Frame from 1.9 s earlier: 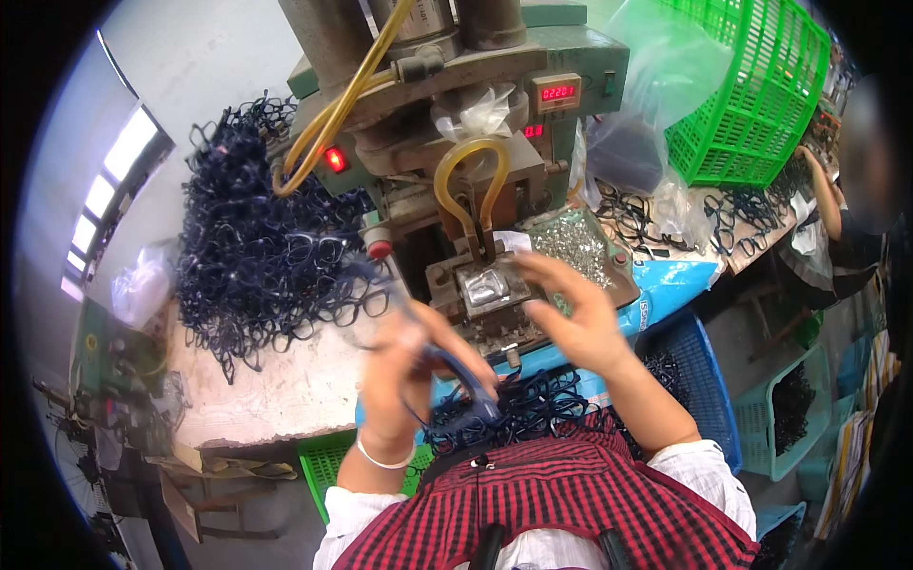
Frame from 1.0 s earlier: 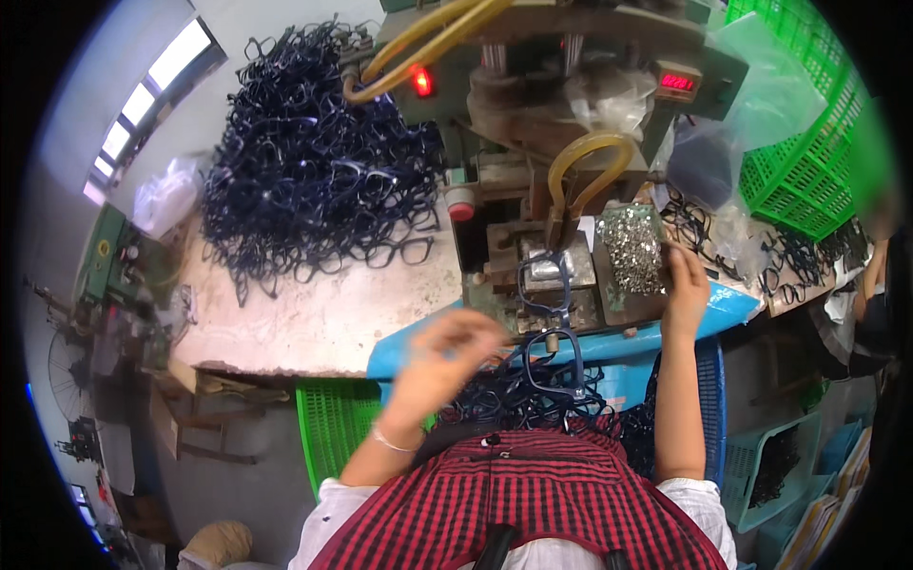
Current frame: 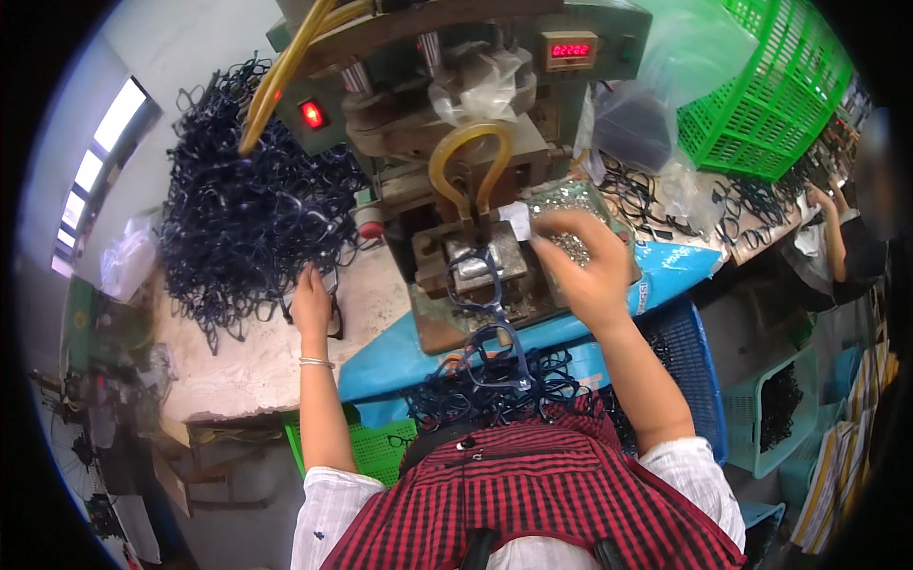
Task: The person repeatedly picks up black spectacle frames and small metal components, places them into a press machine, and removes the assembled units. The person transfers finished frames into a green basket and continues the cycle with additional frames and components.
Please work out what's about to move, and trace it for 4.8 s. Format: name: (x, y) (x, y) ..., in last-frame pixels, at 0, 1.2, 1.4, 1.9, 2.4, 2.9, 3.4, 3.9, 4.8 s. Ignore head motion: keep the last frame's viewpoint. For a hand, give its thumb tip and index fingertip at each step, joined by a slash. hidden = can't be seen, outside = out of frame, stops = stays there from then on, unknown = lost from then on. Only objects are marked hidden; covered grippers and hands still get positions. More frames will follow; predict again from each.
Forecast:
dark blue spectacle frame: (330, 296) (492, 318) (484, 321) (484, 321) (484, 321) (484, 321) hidden hidden hidden
dark blue spectacle frame: hidden hidden hidden hidden (324, 258) (324, 270) (497, 314) (493, 322) (493, 322)
dark blue spectacle frame: hidden hidden hidden hidden hidden hidden (310, 316) (310, 316) (305, 298)
left hand: (312, 271)/(310, 268) (494, 332)/(503, 315) (458, 355)/(462, 337) (299, 311)/(307, 302) (332, 246)/(338, 255) (338, 264)/(335, 247) (491, 337)/(502, 320) (461, 353)/(465, 334) (297, 284)/(300, 284)
right hand: (544, 244)/(546, 221) (551, 217)/(553, 210) (556, 229)/(557, 221) (563, 223)/(563, 212) (560, 254)/(563, 221) (484, 246)/(517, 186) (571, 244)/(575, 225) (575, 238)/(581, 223) (584, 267)/(584, 256)

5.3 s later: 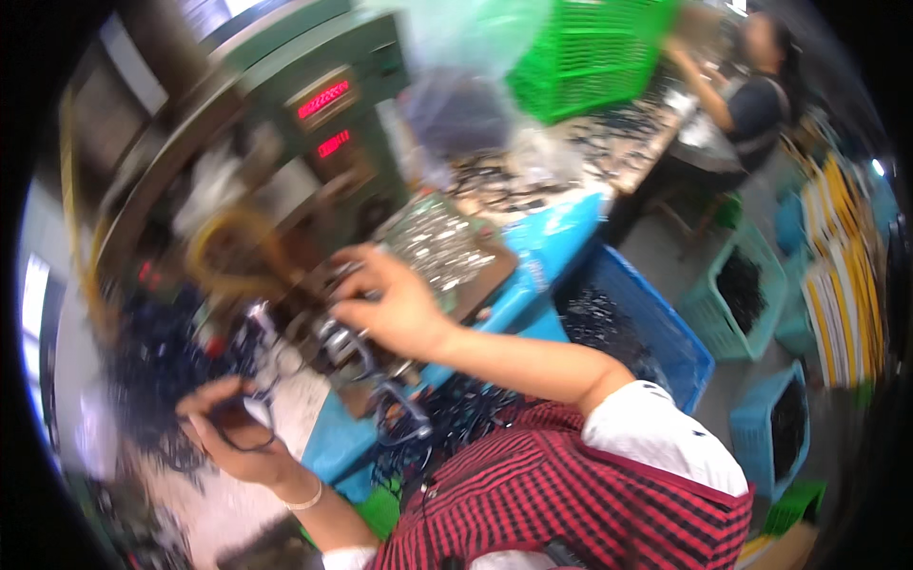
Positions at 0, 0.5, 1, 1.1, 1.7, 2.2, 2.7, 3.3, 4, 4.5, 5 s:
dark blue spectacle frame: (257, 395) (355, 412) (367, 379) (362, 382) (356, 388) (356, 388) (356, 388) hidden hidden hidden hidden
dark blue spectacle frame: hidden (263, 379) (263, 379) (263, 379) (266, 358) (259, 379) (206, 391) (368, 399) (358, 384) stops
dark blue spectacle frame: hidden hidden hidden hidden hidden hidden hidden hidden hidden (247, 317) (237, 377)
left hand: (204, 414)/(222, 384) (345, 386)/(373, 397) (369, 348)/(396, 363) (367, 371)/(410, 388) (280, 370)/(267, 365) (239, 374)/(251, 370) (206, 391)/(200, 371) (385, 407)/(376, 391) (371, 413)/(353, 395) (266, 320)/(253, 317) (255, 378)/(250, 385)
right hand: (341, 311)/(336, 263) (445, 265)/(442, 246) (430, 247)/(435, 242) (435, 241)/(438, 235) (449, 247)/(445, 239) (395, 279)/(387, 266) (341, 312)/(335, 268) (452, 264)/(449, 246) (442, 227)/(436, 217) (424, 254)/(422, 242) (382, 287)/(374, 265)

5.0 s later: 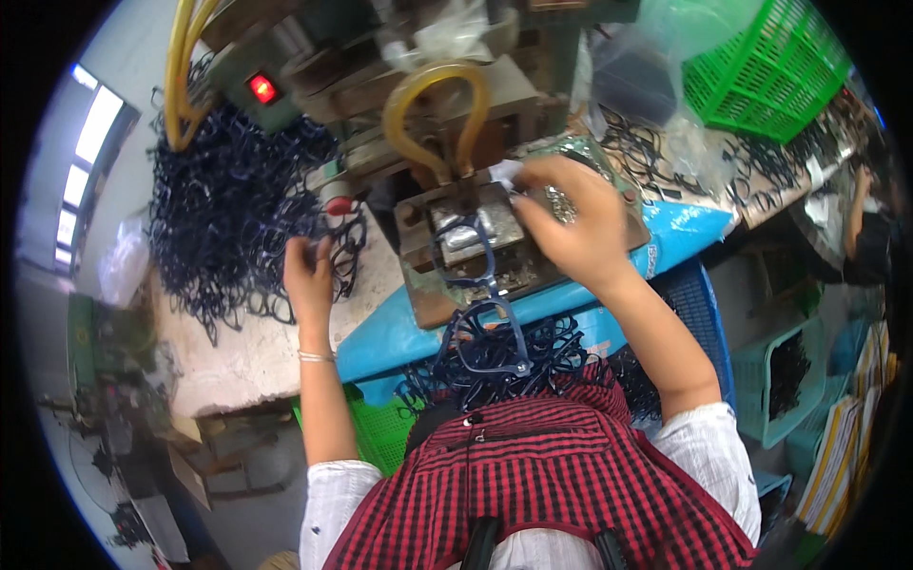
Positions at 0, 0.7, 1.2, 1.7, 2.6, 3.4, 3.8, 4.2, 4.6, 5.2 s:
dark blue spectacle frame: (310, 237) (322, 271) (483, 295) (486, 294) (486, 294) hidden hidden hidden hidden hidden
dark blue spectacle frame: hidden hidden hidden hidden (237, 241) (368, 324) (485, 294) stops
left hand: (329, 243)/(319, 249) (361, 267)/(354, 242) (479, 316)/(496, 294) (465, 369)/(473, 341) (247, 229)/(239, 240) (345, 298)/(352, 280) (461, 320)/(490, 299) (505, 481)/(566, 463) (471, 475)/(521, 448) (293, 278)/(289, 267)
right hand: (530, 204)/(532, 178) (494, 231)/(501, 166) (582, 202)/(584, 192) (576, 190)/(577, 182) (490, 204)/(502, 153) (590, 207)/(595, 191) (592, 185)/(594, 175) (587, 187)/(588, 174) (593, 197)/(593, 184) (503, 199)/(508, 157)

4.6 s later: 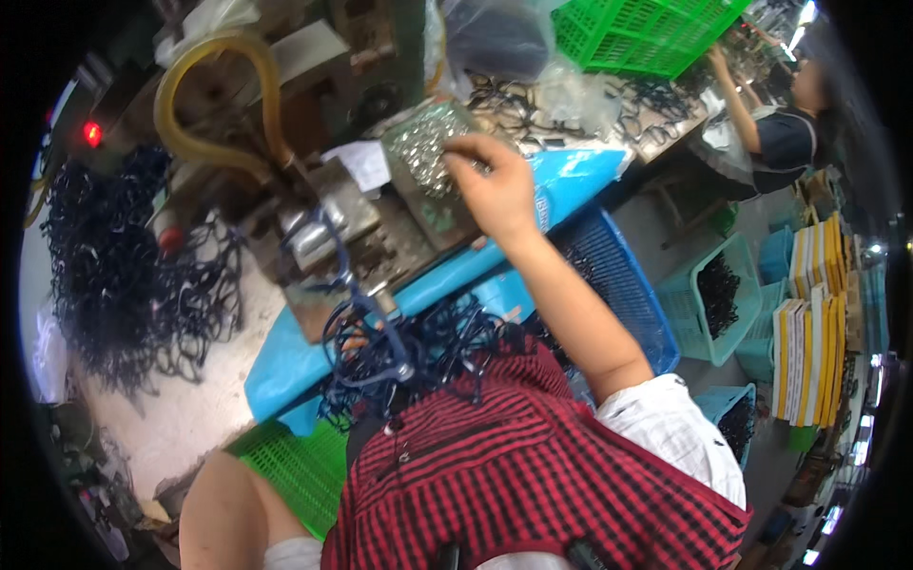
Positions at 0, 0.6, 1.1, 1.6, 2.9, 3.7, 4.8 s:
dark blue spectacle frame: hidden (183, 318) (149, 307) (364, 287) (369, 291) hidden hidden
dark blue spectacle frame: hidden hidden hidden hidden (197, 292) (151, 313) (362, 290)
left hand: (373, 514)/(410, 480) (190, 317)/(183, 307) (136, 302)/(144, 284) (353, 260)/(385, 279) (176, 273)/(187, 270) (130, 284)/(177, 274) (144, 360)/(145, 362)
right hand: (471, 160)/(470, 147) (361, 182)/(361, 134) (338, 216)/(336, 152) (462, 157)/(468, 149) (445, 185)/(438, 169) (354, 220)/(355, 135) (458, 134)/(456, 124)

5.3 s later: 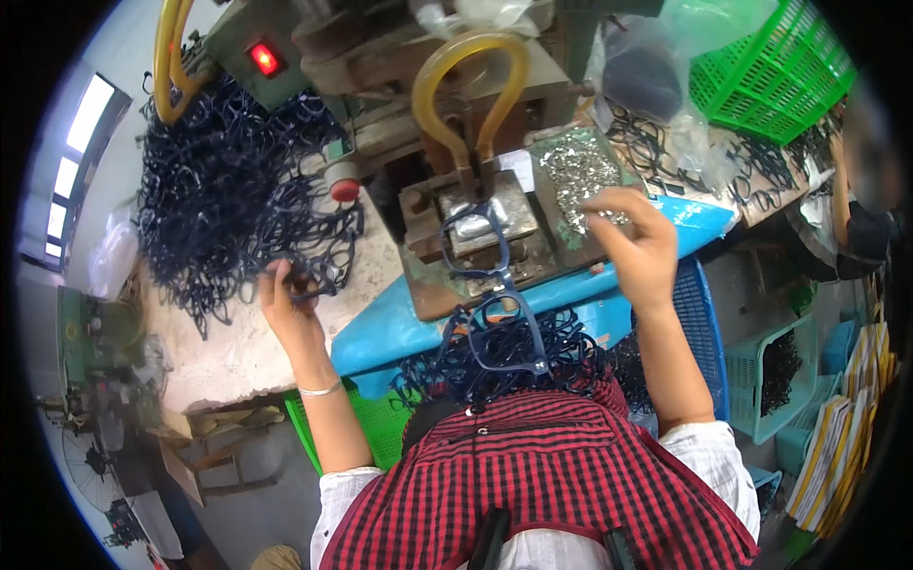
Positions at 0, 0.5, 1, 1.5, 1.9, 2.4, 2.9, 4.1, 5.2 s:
dark blue spectacle frame: (300, 282) (273, 243) (479, 291) (488, 287) (488, 287) (488, 287) (488, 287) hidden hidden
dark blue spectacle frame: hidden hidden hidden hidden hidden (290, 239) (301, 268) (488, 290) (488, 290)
left hand: (280, 267)/(281, 265) (281, 262)/(275, 242) (463, 311)/(475, 291) (476, 343)/(474, 324) (254, 276)/(260, 255) (274, 233)/(281, 224) (281, 248)/(306, 240) (334, 318)/(336, 311) (331, 249)/(336, 241)
right hand: (592, 217)/(590, 197) (487, 196)/(503, 138) (569, 196)/(571, 174) (574, 178)/(575, 164) (573, 165)/(574, 156) (596, 212)/(595, 199) (485, 197)/(500, 147) (614, 183)/(613, 170) (494, 196)/(511, 143)

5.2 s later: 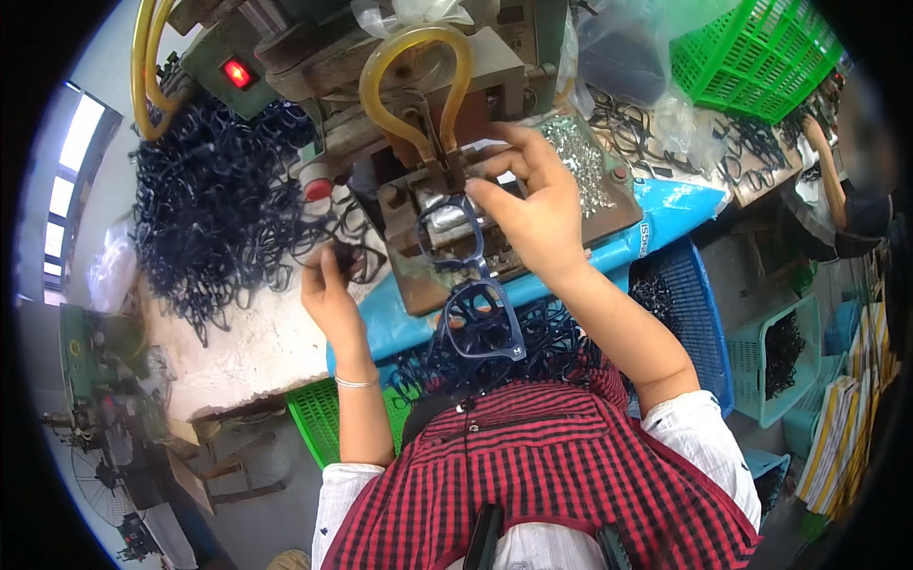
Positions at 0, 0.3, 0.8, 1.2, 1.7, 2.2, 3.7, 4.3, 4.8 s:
dark blue spectacle frame: (344, 258) (270, 191) (469, 276) (468, 277) (468, 277) (468, 277) hidden hidden hidden
dark blue spectacle frame: hidden hidden hidden hidden (307, 240) (279, 239) (467, 276) stops
left hand: (321, 250)/(326, 242) (253, 220)/(252, 190) (466, 315)/(478, 281) (459, 329)/(454, 312) (310, 255)/(313, 240) (276, 241)/(276, 232) (393, 343)/(385, 315) (308, 284)/(310, 260) (292, 252)/(297, 243)
right hand: (472, 188)/(488, 135) (451, 199)/(471, 133) (568, 186)/(571, 168) (554, 155)/(556, 144) (560, 156)/(560, 144) (538, 179)/(538, 156) (543, 171)/(542, 160) (565, 174)/(563, 161) (471, 184)/(483, 135)

